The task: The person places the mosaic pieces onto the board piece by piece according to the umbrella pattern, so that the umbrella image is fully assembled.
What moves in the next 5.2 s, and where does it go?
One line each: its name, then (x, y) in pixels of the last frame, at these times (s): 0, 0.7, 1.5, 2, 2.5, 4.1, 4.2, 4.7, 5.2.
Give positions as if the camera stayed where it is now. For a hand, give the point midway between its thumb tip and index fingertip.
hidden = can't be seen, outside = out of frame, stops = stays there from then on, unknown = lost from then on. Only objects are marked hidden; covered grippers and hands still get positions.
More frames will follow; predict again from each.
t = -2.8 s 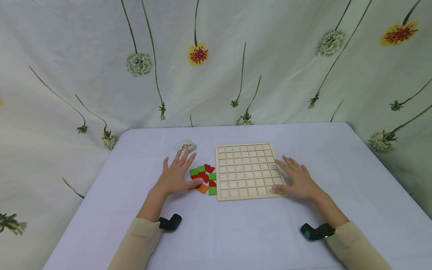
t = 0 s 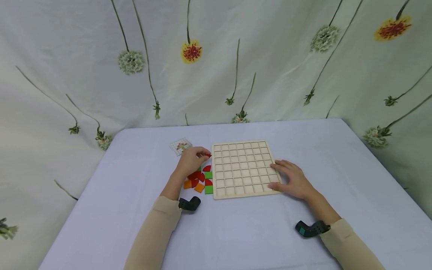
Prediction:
red triangle tile: (209, 156) (230, 143) (237, 144) (242, 147) stops
left hand: (202, 156) (223, 142) (229, 142) (234, 144) (233, 145) (204, 152) (203, 153) (199, 165) (203, 168)

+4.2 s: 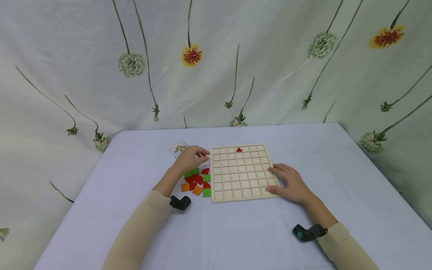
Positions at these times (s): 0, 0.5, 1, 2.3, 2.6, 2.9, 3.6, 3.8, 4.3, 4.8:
red quarter-circle tile: (205, 172) (205, 172) (206, 171) (210, 163) (216, 159) (222, 157) (232, 155) stops
left hand: (201, 156) (198, 167) (201, 171) (203, 161) (209, 157) (214, 154) (224, 151) stops

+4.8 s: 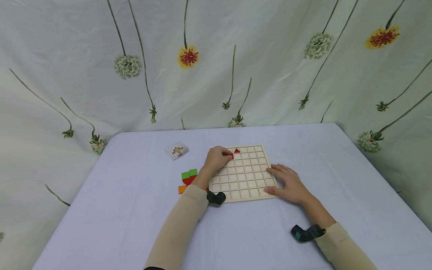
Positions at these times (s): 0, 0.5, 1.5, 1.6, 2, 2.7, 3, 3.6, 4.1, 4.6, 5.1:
green square tile: (193, 173) (193, 173) (193, 173) (193, 173) (193, 173) (193, 173) (193, 172) (194, 172) (202, 167) (215, 162) (223, 157)
left hand: (224, 155) (224, 154) (198, 160) (196, 161) (187, 166) (185, 172) (185, 172) (186, 171) (193, 164) (206, 160) (214, 155)

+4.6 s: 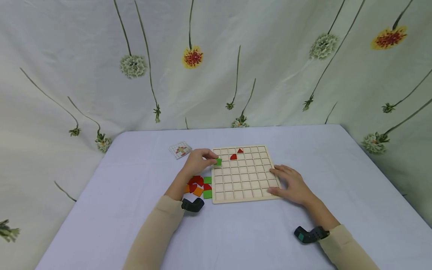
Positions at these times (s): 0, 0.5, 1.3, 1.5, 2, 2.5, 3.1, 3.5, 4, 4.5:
green square tile: (218, 162) (226, 158) (240, 154) stops
left hand: (209, 159) (218, 155) (230, 152) (232, 153) (233, 153) (232, 155) (225, 153) (214, 156) (202, 162) (192, 173)

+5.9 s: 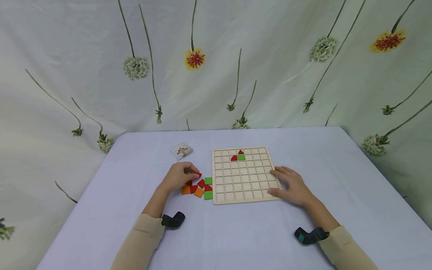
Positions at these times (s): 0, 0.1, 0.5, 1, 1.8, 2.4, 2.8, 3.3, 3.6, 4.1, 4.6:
red quarter-circle tile: (198, 176) (200, 174) (211, 168) (224, 164) (241, 158) (248, 156) stops
left hand: (191, 175) (193, 173) (203, 167) (217, 162) (233, 156) (240, 152) (241, 153) (241, 154) (241, 154) (240, 155) (230, 155)

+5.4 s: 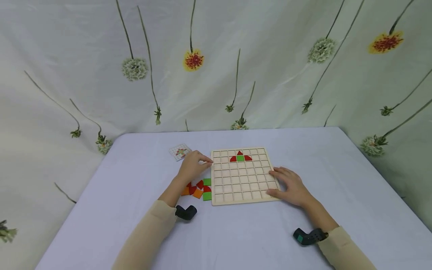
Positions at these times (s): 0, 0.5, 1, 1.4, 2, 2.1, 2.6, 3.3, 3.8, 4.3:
red quarter-circle tile: (188, 184) (188, 184) (188, 184) (187, 183) (188, 183) (189, 183) (192, 183) (193, 181) (196, 171) (212, 169)
left hand: (204, 163) (189, 173) (179, 181) (178, 184) (181, 185) (182, 185) (186, 183) (187, 182) (192, 170) (206, 166)

